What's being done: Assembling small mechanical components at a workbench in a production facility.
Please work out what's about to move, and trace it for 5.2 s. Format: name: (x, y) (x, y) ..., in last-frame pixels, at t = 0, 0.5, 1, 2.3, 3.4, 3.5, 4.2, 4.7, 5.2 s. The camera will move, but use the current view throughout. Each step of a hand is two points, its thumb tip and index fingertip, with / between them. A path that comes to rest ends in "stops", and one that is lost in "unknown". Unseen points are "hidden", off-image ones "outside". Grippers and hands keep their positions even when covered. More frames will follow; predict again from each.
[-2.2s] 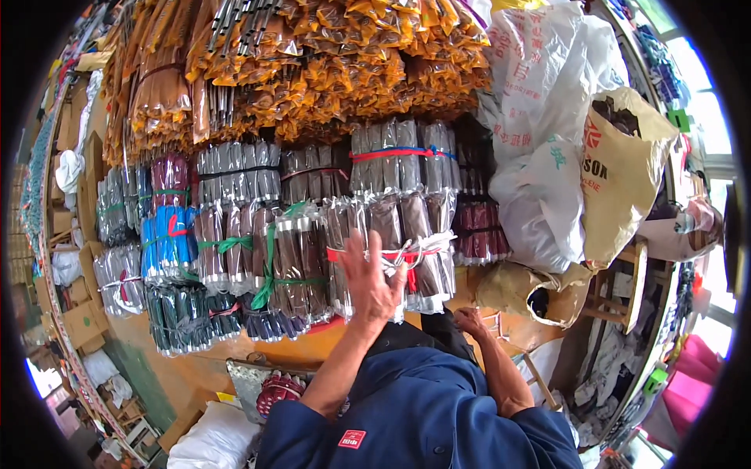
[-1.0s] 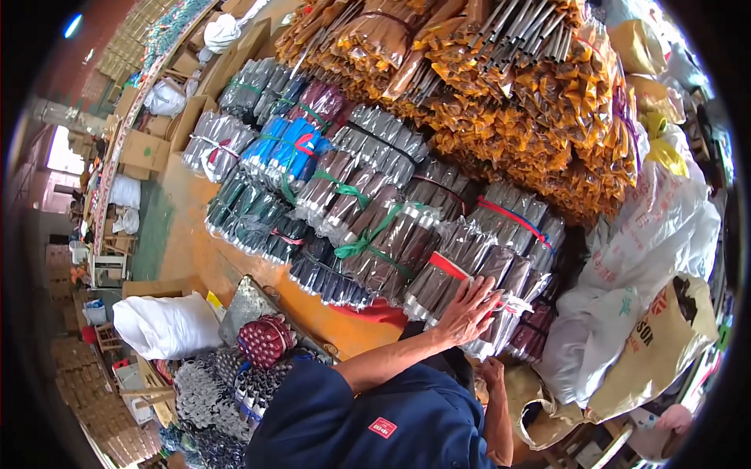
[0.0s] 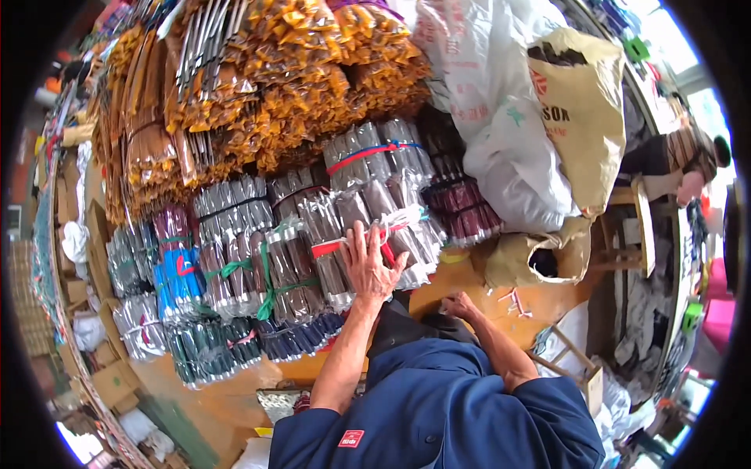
left hand: (403, 255)/(375, 226) (396, 257)/(372, 231) (512, 352)/(514, 336) (622, 307)/(621, 299) (668, 321)/(666, 318) (671, 322)/(668, 318) (675, 328)/(673, 326) (677, 341)/(675, 338) (676, 340)/(672, 340)
right hand: (442, 302)/(443, 307) (467, 319)/(463, 322) (503, 353)/(498, 354) (574, 364)/(572, 375) (667, 329)/(665, 331) (672, 331)/(671, 334) (676, 331)/(674, 329) (678, 337)/(678, 334) (684, 342)/(684, 339)

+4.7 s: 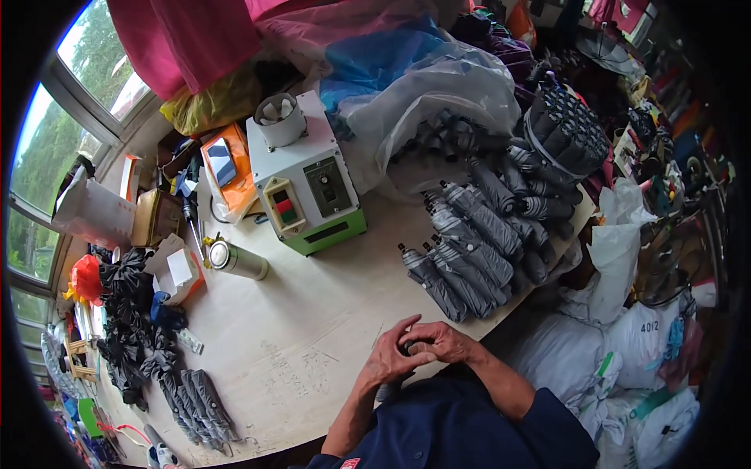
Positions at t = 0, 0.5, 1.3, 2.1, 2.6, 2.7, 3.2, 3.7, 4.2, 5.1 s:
grey folded umbrella: (397, 369) (407, 338) (394, 269) (394, 287) (399, 320) (397, 325) (387, 355) (375, 361) (375, 342) (385, 360)
silver umbrella handle with loop: hidden hidden hidden hidden (418, 202) (418, 202) (404, 207) (387, 213) (376, 268) (424, 217)
left hand: (430, 356)/(418, 324) (429, 315)/(428, 307) (406, 233)/(410, 238) (396, 253)/(405, 273) (397, 273)/(408, 294) (394, 276)/(405, 298) (382, 294)/(387, 314) (368, 298)/(371, 317) (376, 284)/(369, 279) (380, 316)/(393, 336)
right hand: (412, 351)/(401, 344) (440, 214)/(427, 219) (398, 146)/(397, 141) (400, 162)/(391, 155) (424, 159)/(422, 155) (427, 163)/(428, 160) (417, 224)/(417, 218) (401, 221)/(391, 208) (388, 278)/(369, 255) (430, 213)/(410, 211)

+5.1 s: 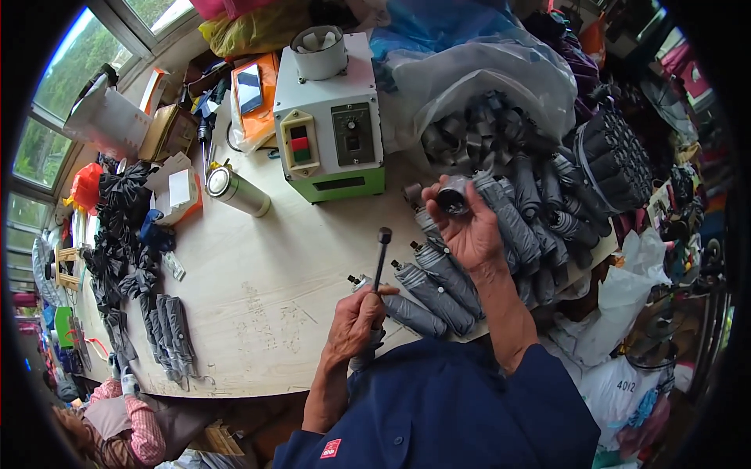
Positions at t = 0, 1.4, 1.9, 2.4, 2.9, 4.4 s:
grey folded umbrella: (366, 340) (362, 350) (361, 330) (369, 330) (374, 337) (351, 370)
silver umbrella handle with loop: (453, 196) (379, 216) (362, 194) (360, 196) (359, 193) hidden
left hand: (374, 290)/(381, 315) (377, 268)/(378, 303) (368, 254)/(373, 278) (368, 250)/(377, 272) (377, 246)/(383, 271) (388, 317)/(375, 338)
right hand: (460, 194)/(439, 185) (376, 219)/(365, 199) (355, 195)/(352, 180) (348, 197)/(348, 181) (355, 196)/(347, 182) (402, 288)/(401, 281)

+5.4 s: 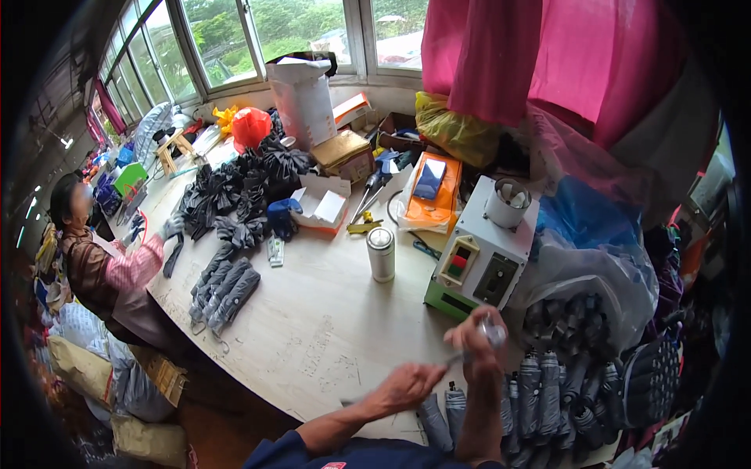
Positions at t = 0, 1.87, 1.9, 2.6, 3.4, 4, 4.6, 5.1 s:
grey folded umbrella: (375, 401) (384, 442) (383, 447) (439, 396) (417, 422) (364, 395) (256, 306) (256, 306)
silver umbrella handle with loop: (489, 334) hidden hidden (505, 358) (413, 410) (385, 421) (240, 334) (240, 334)
left hand: (433, 393)/(433, 394) (458, 443)/(444, 437) (457, 460)/(443, 456) (454, 394)/(446, 371) (455, 411)/(453, 405) (370, 416)/(381, 403) (306, 340)/(311, 329) (451, 408)/(457, 399)
right hand: (474, 331)/(479, 319) (540, 441)/(536, 458) outside (468, 333)/(472, 329) (409, 405)/(411, 395) (417, 378)/(428, 372) (416, 368)/(421, 369) (484, 376)/(486, 370)

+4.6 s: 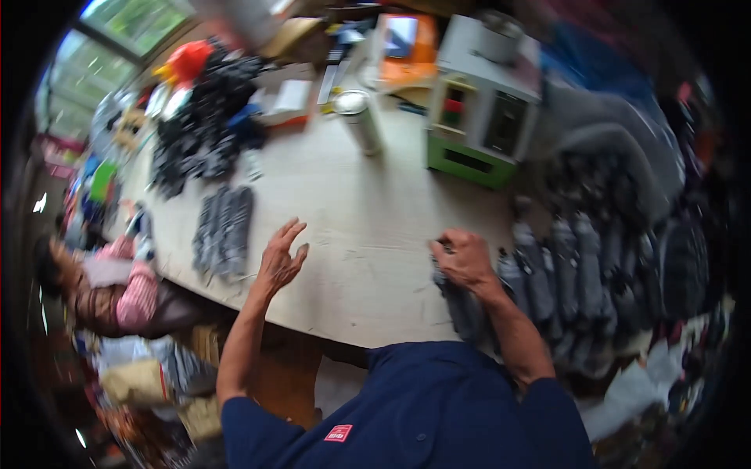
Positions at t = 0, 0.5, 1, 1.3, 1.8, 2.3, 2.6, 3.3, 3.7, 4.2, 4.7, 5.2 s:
grey folded umbrella: (462, 305) (477, 297) (448, 302) (442, 303) (447, 312) (461, 306) (432, 305) (438, 313) (435, 315) (435, 316) (434, 309) (437, 321)
silver umbrella handle with loop: (522, 206) (522, 206) (517, 205) (503, 231) (510, 259) (516, 231) (527, 219) (539, 192) (519, 208) (507, 203) (505, 193) (518, 207)
left hand: (306, 247)/(309, 232) (485, 295)/(489, 281) (461, 267)/(471, 266) (470, 256)/(471, 245) (476, 273)/(475, 280) (446, 262)/(454, 273) (465, 272)/(462, 287) (475, 259)/(462, 289) (471, 265)/(454, 298) (466, 263)/(449, 297) (476, 251)/(465, 273) (486, 262)/(471, 286)
right hand: (434, 248)/(440, 248) (520, 251)/(520, 241) (517, 211)/(514, 199) (496, 248)/(500, 213) (482, 281)/(505, 236) (499, 246)/(515, 210) (510, 235)/(526, 199) (546, 206)/(541, 161) (522, 224)/(515, 195) (512, 218)/(507, 190) (509, 189)/(506, 176) (513, 209)/(516, 189)

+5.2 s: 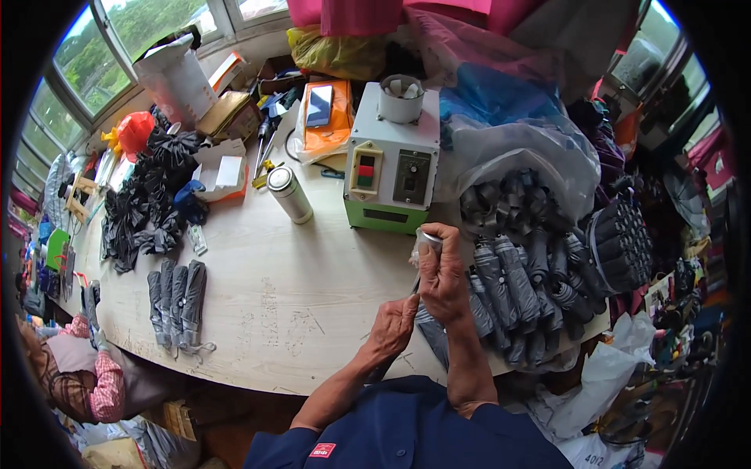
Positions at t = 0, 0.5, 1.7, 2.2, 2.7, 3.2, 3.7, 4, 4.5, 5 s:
grey folded umbrella: (383, 358) (368, 369) (322, 378) (291, 398) (310, 391) (328, 384) (407, 391) (482, 419) (482, 438) (492, 427)
silver umbrella handle with loop: (427, 247) (434, 253) (382, 253) (379, 304) (375, 270) (393, 282) (527, 311) (605, 382) (607, 442) (608, 440)
left hand: (415, 299)/(408, 322) (412, 303)/(404, 322) (367, 311)/(354, 332) (343, 344)/(323, 367) unknown
right hand: (422, 250)/(423, 233) (429, 249)/(436, 226) (421, 259)/(441, 224) (378, 297)/(365, 287) (364, 276)/(364, 248) (387, 273)/(387, 257) (524, 311)/(526, 306) (605, 377)/(606, 372) (591, 459)/(618, 436) (607, 443)/(624, 426)

